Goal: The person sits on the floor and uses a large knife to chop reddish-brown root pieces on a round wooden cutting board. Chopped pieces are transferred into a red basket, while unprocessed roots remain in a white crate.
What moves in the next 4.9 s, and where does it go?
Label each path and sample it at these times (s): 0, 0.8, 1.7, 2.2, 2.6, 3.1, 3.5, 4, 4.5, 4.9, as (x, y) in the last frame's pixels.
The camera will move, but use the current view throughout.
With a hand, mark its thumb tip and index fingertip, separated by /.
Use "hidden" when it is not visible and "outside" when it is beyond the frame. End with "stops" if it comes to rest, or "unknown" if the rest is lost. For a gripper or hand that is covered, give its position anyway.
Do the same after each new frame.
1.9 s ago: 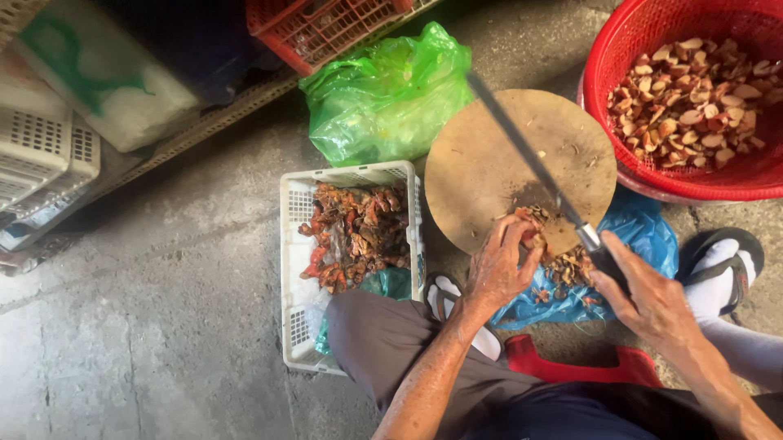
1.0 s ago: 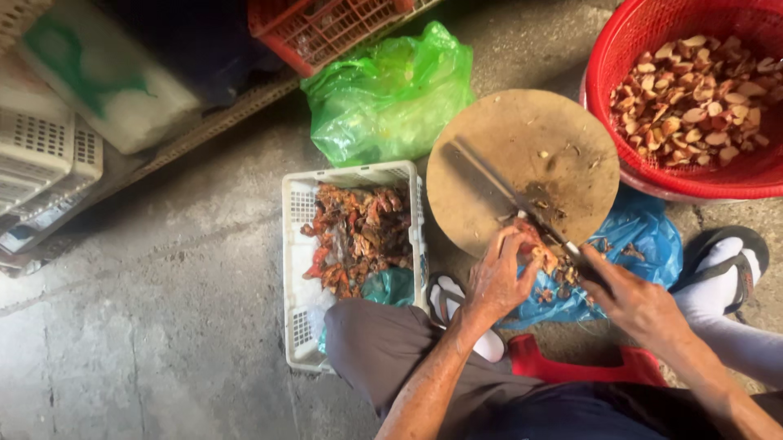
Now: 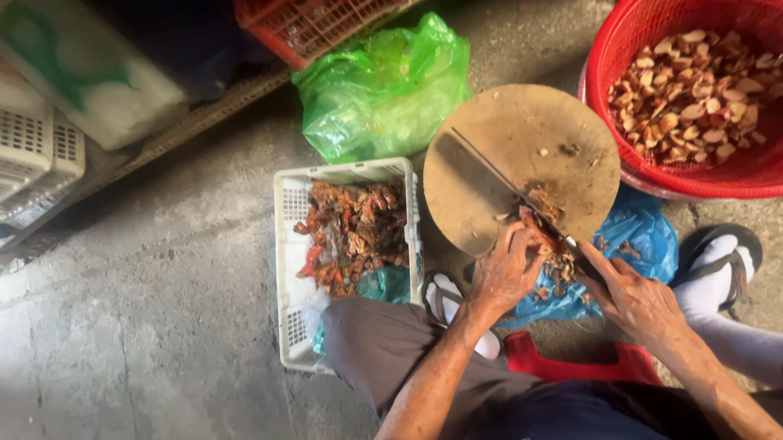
large knife with black handle: (524, 199) (551, 188) (569, 153) (540, 180) (543, 191) (533, 193) (707, 178) (754, 175) (552, 214) (548, 180)
knobby reddish-brown root clump: (536, 222) (524, 217) (494, 214) (484, 221) (480, 221) (481, 228) (481, 228) (481, 228) (481, 228) (515, 213)
left hand: (543, 256)/(535, 234) (529, 233)/(521, 209) (543, 201)/(535, 181) (543, 213)/(538, 203) (533, 217)/(530, 202) (537, 234)/(529, 227) (563, 179)/(552, 162) (591, 223)/(589, 203) (477, 235)/(456, 223) (508, 224)/(491, 214)
right hand: (585, 286)/(588, 240) (597, 270)/(606, 225) (603, 266)/(626, 218) (577, 261)/(581, 217) (589, 277)/(596, 232) (584, 271)/(589, 227) (745, 315)/(778, 264) (762, 316)/outside (605, 298)/(614, 251) (600, 280)/(610, 232)

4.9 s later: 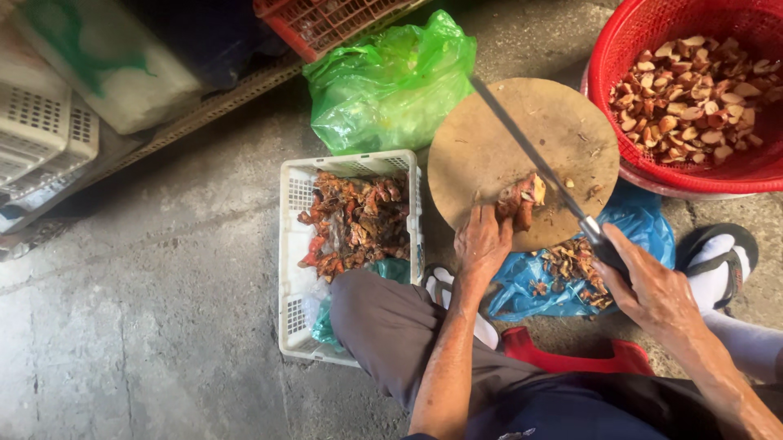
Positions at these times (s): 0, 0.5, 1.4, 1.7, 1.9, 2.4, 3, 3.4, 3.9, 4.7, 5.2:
large knife with black handle: (549, 175) (542, 170) (527, 172) (535, 179) (530, 172) (526, 166) (533, 184) (517, 184) (650, 134) (563, 154) (541, 159)
knobby reddish-brown root clump: (519, 202) (521, 205) (516, 208) (509, 209) (514, 208) (513, 206) (502, 207) (503, 209) (493, 197) stops
small reddish root piece: hidden hidden hidden hidden hidden hidden hidden hidden (520, 217) (538, 189) (539, 193)
left hand: (509, 218)/(493, 209) (514, 217)/(495, 205) (513, 213)/(495, 206) (504, 210)/(491, 206) (503, 211)/(490, 205) (506, 213)/(491, 206) (500, 210)/(488, 206) (507, 212)/(491, 206) (491, 206)/(477, 200) (532, 205)/(525, 193) (534, 210)/(528, 201)
right hand: (598, 272)/(608, 226) (586, 251)/(594, 207) (573, 257)/(577, 212) (576, 244)/(580, 209) (573, 248)/(580, 205) (577, 250)/(581, 206) (572, 241)/(574, 207) (562, 255)/(567, 212) (657, 212)/(671, 176) (601, 248)/(617, 205) (585, 247)/(594, 204)

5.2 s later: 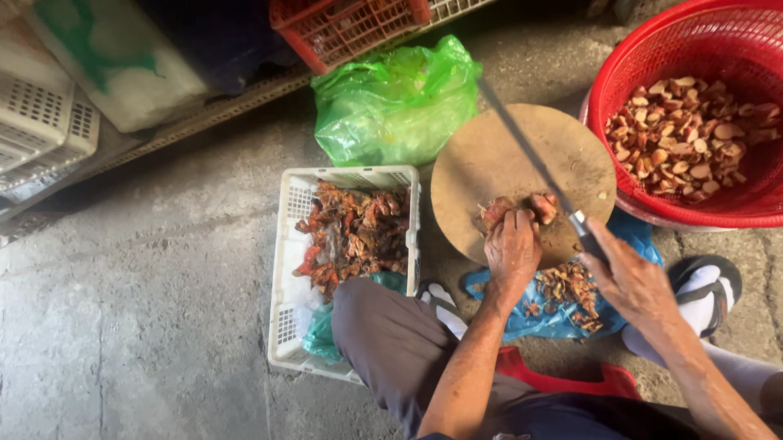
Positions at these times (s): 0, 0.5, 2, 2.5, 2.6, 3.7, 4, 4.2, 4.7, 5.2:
large knife with black handle: (544, 175) (548, 178) (578, 253) (669, 210) (638, 219) (566, 175) (547, 183) (551, 164) (538, 181) (532, 196)
knobby reddish-brown root clump: (494, 214) (494, 214) (492, 207) (493, 212) (497, 211) (517, 203) (517, 200) (519, 201) (517, 196) (521, 212)
left hand: (536, 224)/(530, 215) (539, 216)/(533, 207) (484, 216)/(481, 214) (489, 217)/(478, 208) (493, 217)/(483, 207) (510, 209)/(497, 196) (513, 203)/(506, 189) (517, 206)/(510, 193) (503, 200)/(492, 192) (512, 215)/(502, 197)
right hand: (585, 262)/(595, 220) (592, 265)/(602, 223) (649, 349)/(657, 310) (693, 314)/(704, 281) (669, 315)/(687, 275) (599, 270)/(615, 227) (587, 276)/(600, 233) (587, 270)/(604, 227) (579, 273)/(589, 233) (572, 275)/(576, 234)

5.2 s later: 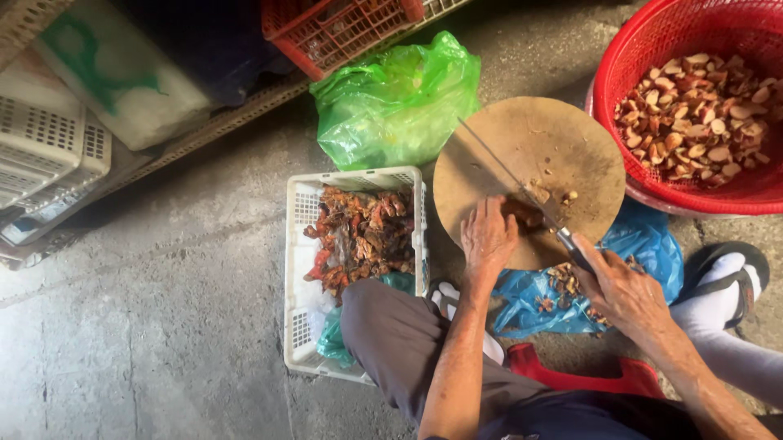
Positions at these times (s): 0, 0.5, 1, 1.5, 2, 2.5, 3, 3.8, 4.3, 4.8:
large knife with black handle: (530, 196) (542, 194) (533, 199) (529, 201) (526, 197) (522, 195) (543, 183) (541, 180) (531, 194) (527, 187)
left hand: (511, 216)/(500, 198) (517, 225)/(509, 207) (520, 224)/(507, 212) (517, 224)/(507, 213) (516, 225)/(507, 213) (520, 227)/(507, 213) (508, 221)/(503, 205) (524, 221)/(515, 203) (520, 217)/(516, 213) (518, 221)/(514, 216)
right hand: (575, 274)/(576, 233) (584, 267)/(585, 224) (579, 275)/(578, 233) (579, 276)/(579, 236) (575, 277)/(576, 234) (572, 275)/(573, 234) (595, 273)/(604, 228) (590, 271)/(599, 225) (580, 274)/(585, 233) (583, 282)/(590, 238)

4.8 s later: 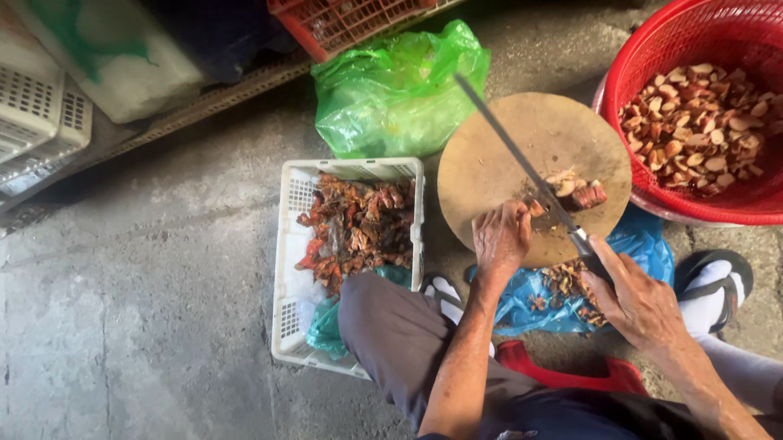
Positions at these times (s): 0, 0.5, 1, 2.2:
large knife with black handle: (538, 183) (537, 187) (524, 202) (706, 185)
knobby reddish-brown root clump: (531, 209) (532, 209) (532, 206) (532, 234)
left hand: (526, 217)/(522, 212) (525, 216)/(522, 212) (524, 220)/(519, 211) (526, 234)/(536, 239)
right hand: (587, 281)/(597, 238) (580, 280)/(588, 238) (570, 281)/(573, 240) (703, 268)/(723, 238)

